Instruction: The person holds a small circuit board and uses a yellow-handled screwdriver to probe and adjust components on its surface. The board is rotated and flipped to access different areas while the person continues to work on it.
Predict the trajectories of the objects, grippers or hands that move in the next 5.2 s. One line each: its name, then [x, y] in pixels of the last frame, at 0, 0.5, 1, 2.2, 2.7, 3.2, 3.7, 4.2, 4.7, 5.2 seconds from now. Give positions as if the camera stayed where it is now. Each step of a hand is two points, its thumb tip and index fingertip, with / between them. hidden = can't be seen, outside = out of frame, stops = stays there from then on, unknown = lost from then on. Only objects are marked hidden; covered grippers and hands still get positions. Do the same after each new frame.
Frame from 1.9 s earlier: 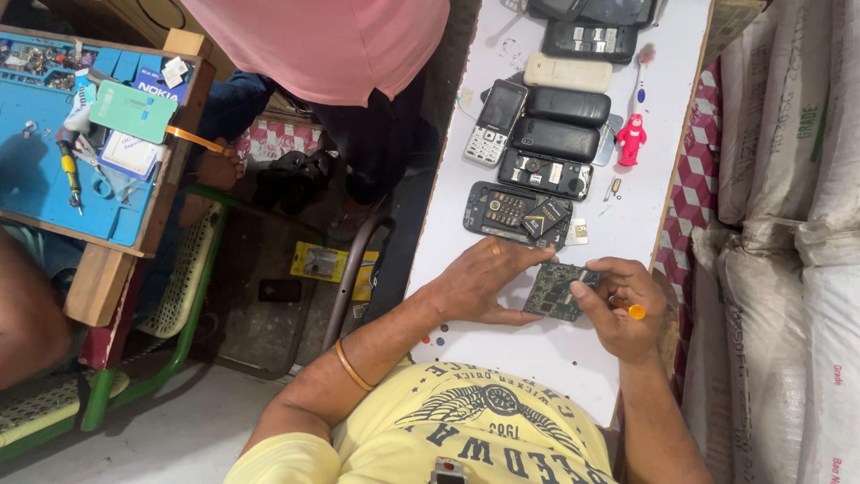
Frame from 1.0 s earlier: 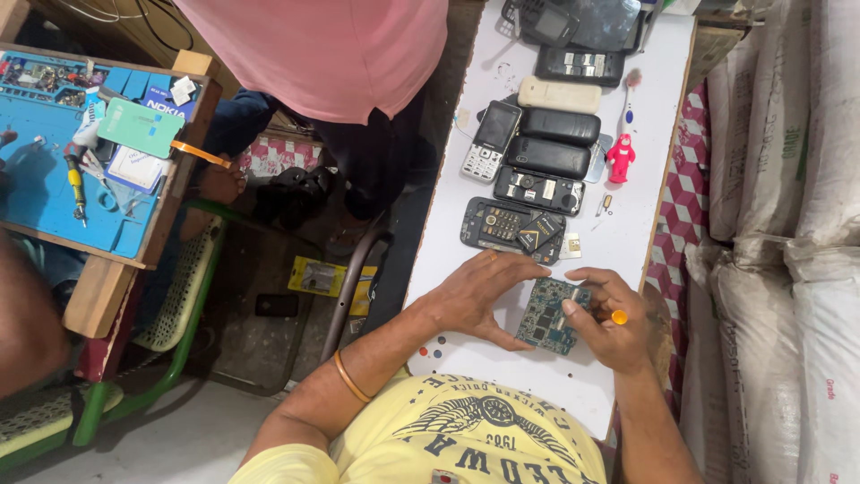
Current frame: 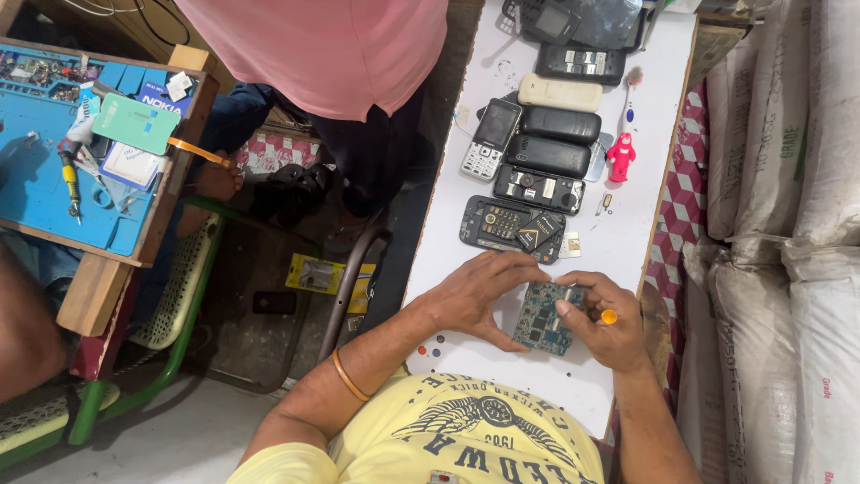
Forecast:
small green circuit board: [550, 317] [551, 302] [550, 301] [548, 286] [547, 294] [544, 303] [544, 305] stops
left hand: [522, 353]/[544, 279] [524, 342]/[542, 256] [525, 343]/[543, 257] [523, 303]/[541, 248] [525, 322]/[545, 251] [521, 341]/[539, 258] [522, 343]/[537, 261] [524, 343]/[541, 261] [523, 347]/[545, 271] [524, 347]/[544, 271]
right hand: [561, 306]/[562, 281] [568, 293]/[578, 267] [567, 293]/[582, 269] [558, 294]/[586, 278] [559, 296]/[579, 273] [558, 299]/[573, 273] [557, 300]/[570, 276] [558, 301]/[567, 272] [556, 306]/[562, 280] [555, 306]/[560, 279]

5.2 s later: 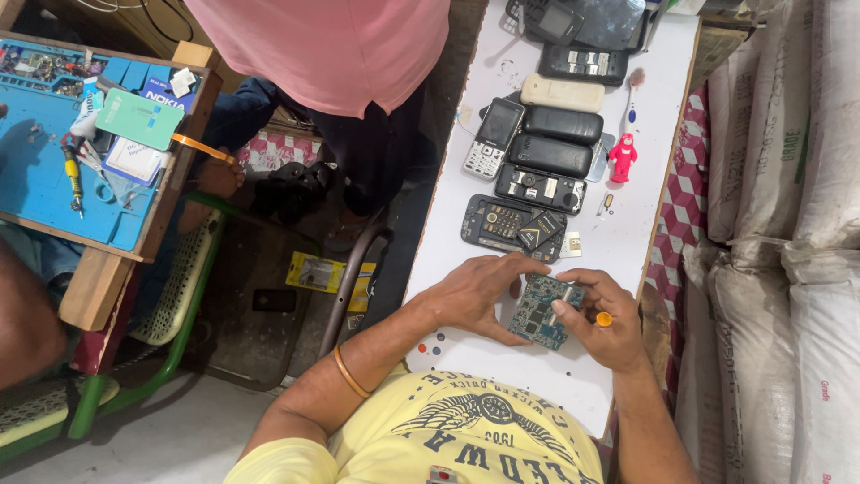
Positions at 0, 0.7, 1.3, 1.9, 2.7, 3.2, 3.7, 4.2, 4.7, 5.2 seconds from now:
small green circuit board: [547, 312] [546, 313] [550, 295] [550, 283] [550, 294] stops
left hand: [525, 347]/[546, 270] [524, 348]/[544, 277] [530, 321]/[547, 261] [527, 294]/[535, 251] [531, 330]/[535, 260] [529, 334]/[532, 266] [525, 335]/[537, 263] [525, 337]/[538, 262] [521, 334]/[537, 269] [524, 324]/[539, 271]
right hand: [557, 306]/[562, 279] [557, 308]/[561, 281] [561, 298]/[572, 269] [562, 293]/[573, 280] [566, 295]/[577, 270] [565, 298]/[576, 264] [564, 300]/[572, 270] [561, 302]/[571, 269] [560, 304]/[571, 274] [562, 303]/[576, 275]

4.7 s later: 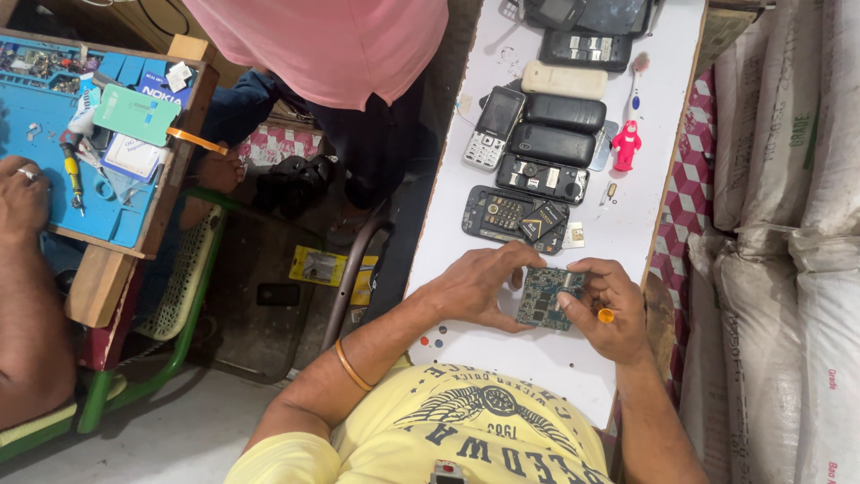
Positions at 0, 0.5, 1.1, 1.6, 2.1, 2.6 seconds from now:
yellow-handled screwdriver: [603, 315] [607, 319] [603, 320] [589, 324] stops

